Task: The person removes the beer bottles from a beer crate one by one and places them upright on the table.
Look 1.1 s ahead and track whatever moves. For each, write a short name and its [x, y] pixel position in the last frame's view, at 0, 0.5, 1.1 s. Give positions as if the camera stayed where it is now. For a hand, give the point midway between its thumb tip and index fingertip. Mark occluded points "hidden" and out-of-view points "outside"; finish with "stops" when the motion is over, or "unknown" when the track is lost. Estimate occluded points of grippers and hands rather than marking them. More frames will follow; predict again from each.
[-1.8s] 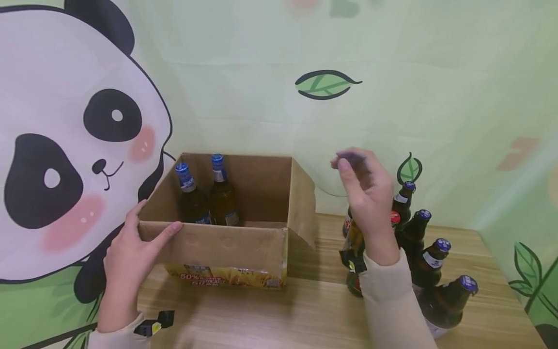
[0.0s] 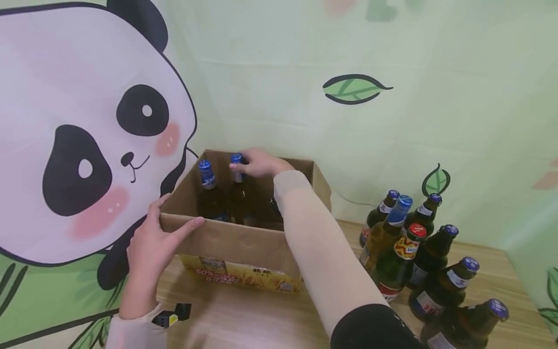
golden beer bottle with blue cap: [242, 197] [242, 174] [251, 135]
right hand: [232, 162] [234, 134] [253, 76]

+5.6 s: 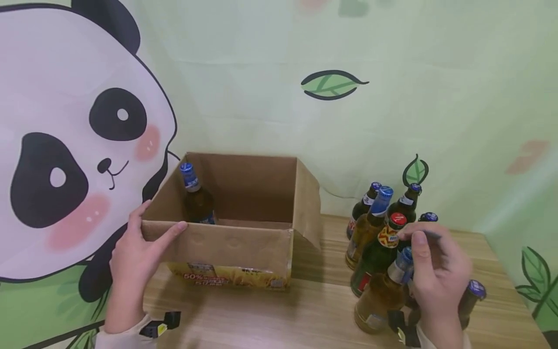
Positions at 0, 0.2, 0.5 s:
right hand: [395, 226] [368, 198] unknown

